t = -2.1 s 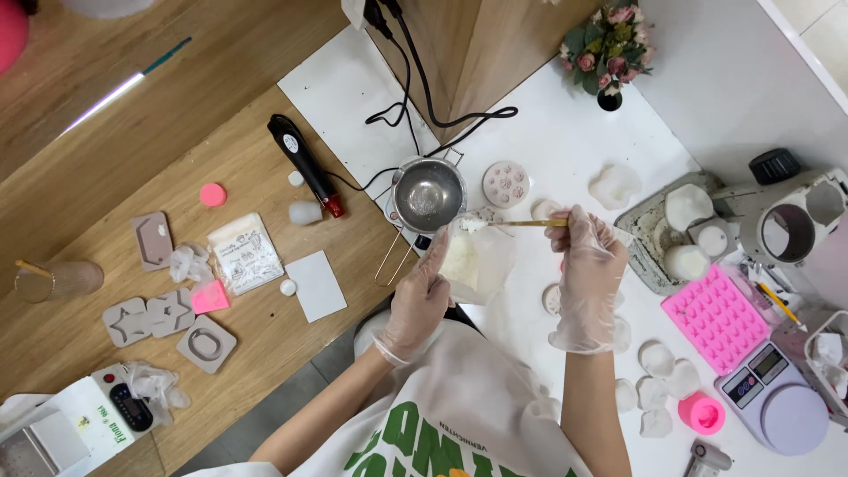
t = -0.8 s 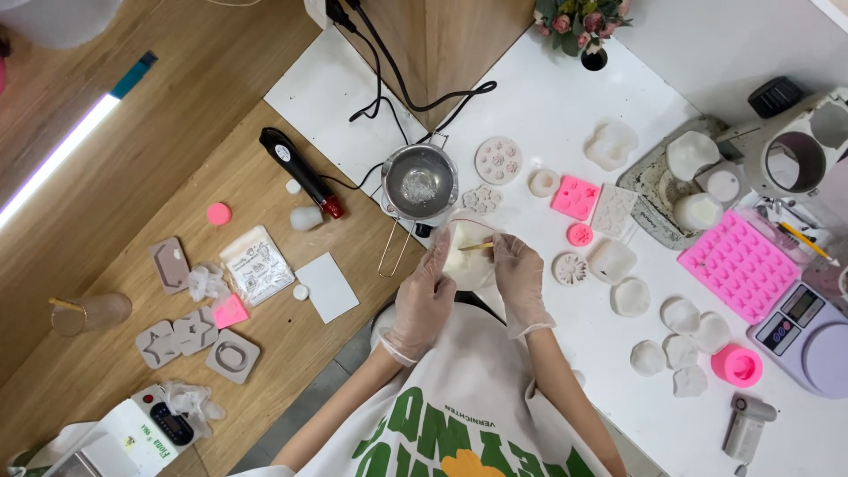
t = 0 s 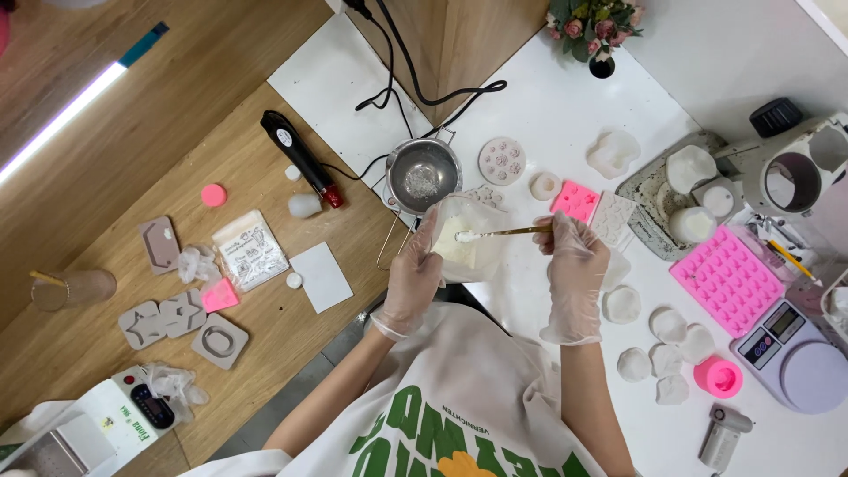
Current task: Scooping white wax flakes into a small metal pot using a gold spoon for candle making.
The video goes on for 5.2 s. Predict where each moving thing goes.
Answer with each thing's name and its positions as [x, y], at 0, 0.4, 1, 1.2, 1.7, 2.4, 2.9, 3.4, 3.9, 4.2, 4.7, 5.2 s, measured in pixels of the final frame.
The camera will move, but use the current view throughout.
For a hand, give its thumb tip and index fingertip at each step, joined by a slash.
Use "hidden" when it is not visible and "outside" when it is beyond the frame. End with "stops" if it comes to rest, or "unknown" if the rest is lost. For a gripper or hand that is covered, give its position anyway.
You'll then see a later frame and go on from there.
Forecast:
gold spoon: [507, 232] [481, 168] [507, 226] [479, 240] [487, 243] [502, 211] [441, 169] [484, 234] [474, 239] [487, 238] [499, 193] [462, 184]
right hand: [560, 215]/[540, 224] [516, 151]/[507, 158] [557, 211]/[544, 227] [493, 241]/[493, 240] [518, 229]/[504, 238] [560, 189]/[542, 202] [450, 165]/[452, 164] [503, 237]/[504, 234] [500, 227]/[487, 232] [531, 224]/[514, 233] [557, 171]/[536, 183] [496, 184]/[493, 184]

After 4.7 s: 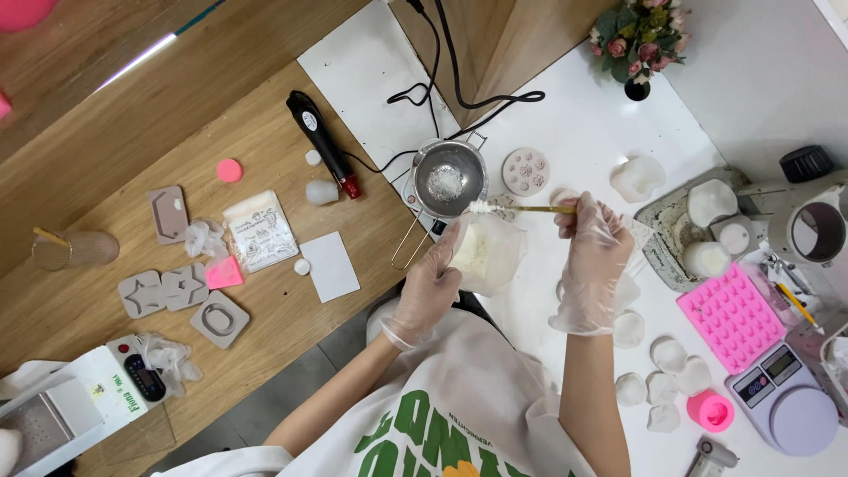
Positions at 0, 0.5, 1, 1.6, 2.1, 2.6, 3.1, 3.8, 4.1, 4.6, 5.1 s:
gold spoon: [526, 208] [491, 196] [483, 247] [500, 253] [530, 248] [477, 173] [504, 257] [501, 251] [515, 248] [525, 228] [533, 214]
right hand: [588, 192]/[565, 203] [526, 199]/[522, 198] [497, 252]/[500, 261] [541, 243]/[525, 249] [590, 232]/[569, 244] [503, 166]/[500, 168] [531, 255]/[528, 257] [536, 240]/[521, 246] [564, 234]/[545, 242] [584, 206]/[566, 219] [596, 190]/[576, 204]

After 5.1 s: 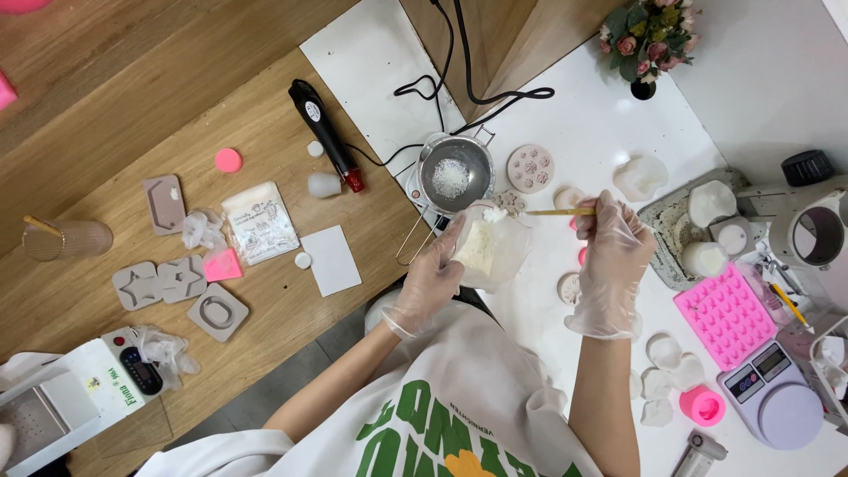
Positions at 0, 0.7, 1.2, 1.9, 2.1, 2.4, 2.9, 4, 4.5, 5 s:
gold spoon: [543, 212] [513, 185] [484, 236] [506, 246] [518, 246] [537, 217] [479, 174] [499, 252] [520, 245] [510, 166]
right hand: [609, 190]/[588, 203] [550, 186]/[543, 192] [498, 243]/[499, 239] [555, 231]/[536, 240] [572, 230]/[552, 241] [597, 200]/[576, 213] [495, 179]/[495, 181] [540, 239]/[522, 247] [576, 229]/[554, 240] [552, 155]/[536, 161]

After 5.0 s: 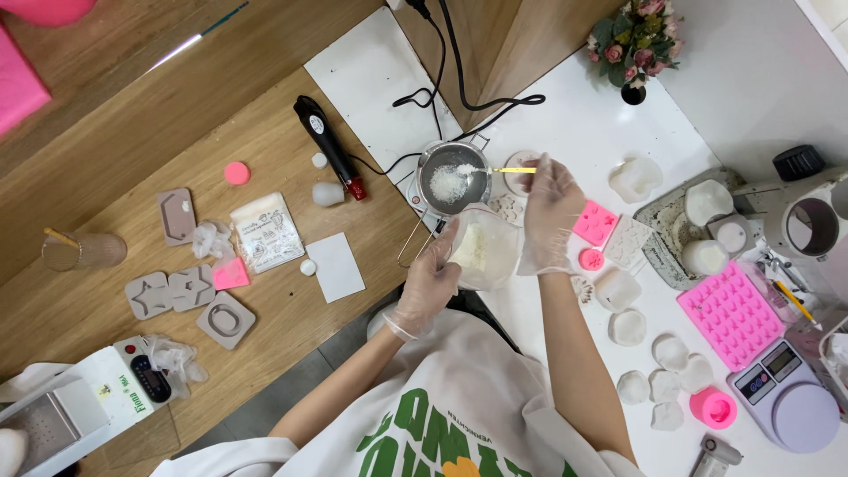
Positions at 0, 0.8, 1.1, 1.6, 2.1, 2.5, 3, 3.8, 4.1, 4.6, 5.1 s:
gold spoon: [504, 170] [483, 249] [484, 253] [506, 250] [525, 197] [483, 174] [478, 240] [497, 251] [515, 245] [487, 183] [506, 235]
right hand: [543, 157]/[528, 164] [494, 252]/[497, 249] [514, 243]/[502, 247] [559, 236]/[539, 245] [584, 183]/[562, 195] [498, 181]/[499, 178] [494, 252]/[494, 247] [543, 237]/[525, 245] [572, 227]/[550, 239] [513, 173]/[505, 181] [551, 222]/[536, 234]

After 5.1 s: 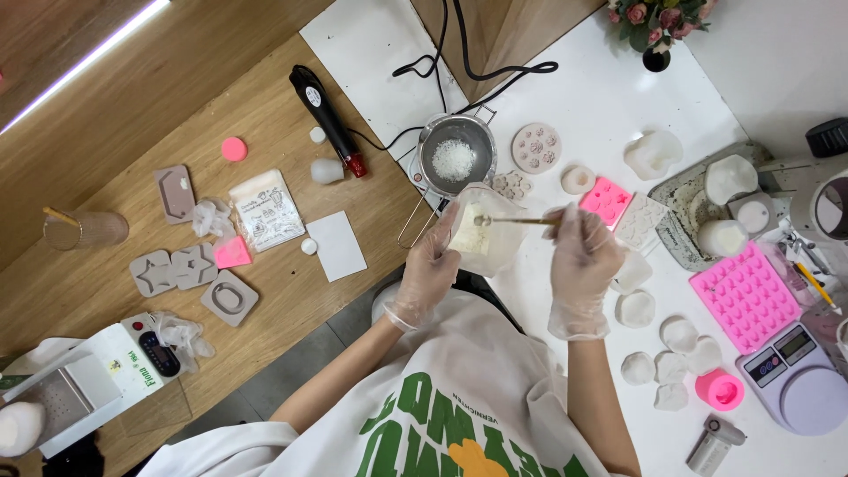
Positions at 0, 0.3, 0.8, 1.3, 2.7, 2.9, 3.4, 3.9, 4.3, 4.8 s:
gold spoon: [518, 220] [489, 235] [505, 234] [530, 204] [495, 233] [500, 233] [522, 217] [488, 152] [527, 203] [487, 229]
right hand: [567, 207]/[550, 220] [505, 232]/[505, 236] [548, 223]/[529, 231] [592, 189]/[571, 202] [524, 222]/[510, 227] [539, 220]/[524, 227] [580, 200]/[560, 210] [498, 146]/[498, 147] [572, 193]/[555, 201] [511, 218]/[498, 224]

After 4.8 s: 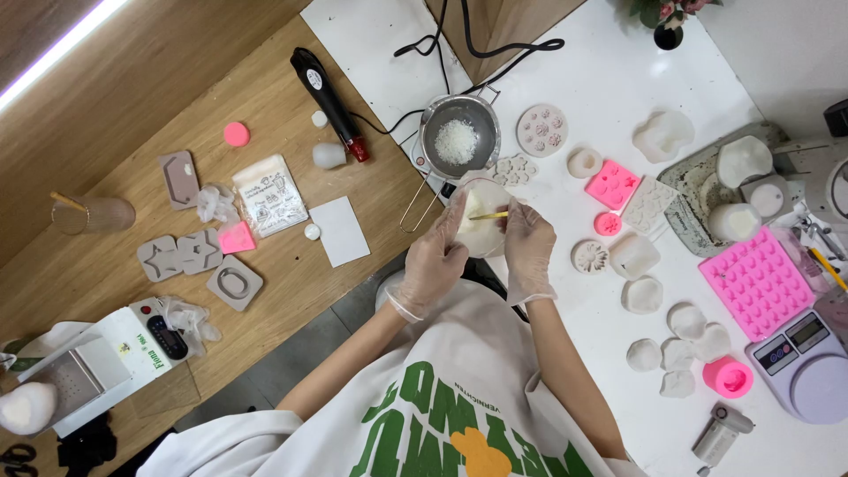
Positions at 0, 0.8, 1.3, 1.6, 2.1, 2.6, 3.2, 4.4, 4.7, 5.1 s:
gold spoon: [489, 216] [529, 188] [470, 148] [509, 212] [488, 219] [506, 213] [515, 148] [494, 220] [511, 222] [528, 190]
left hand: [461, 252]/[469, 191] [448, 235]/[450, 184] [453, 238]/[453, 188] [450, 248]/[454, 192] [461, 249]/[466, 190] [452, 242]/[455, 191] [448, 244]/[455, 195] [463, 254]/[474, 196] [454, 244]/[461, 193] [444, 244]/[455, 193]
right hand: [513, 204]/[500, 211] [592, 169]/[568, 181] [494, 145]/[490, 156] [550, 193]/[543, 220] [514, 204]/[507, 209] [559, 196]/[540, 207] [571, 129]/[550, 140] [522, 206]/[510, 213] [558, 204]/[537, 215] [594, 167]/[569, 183]

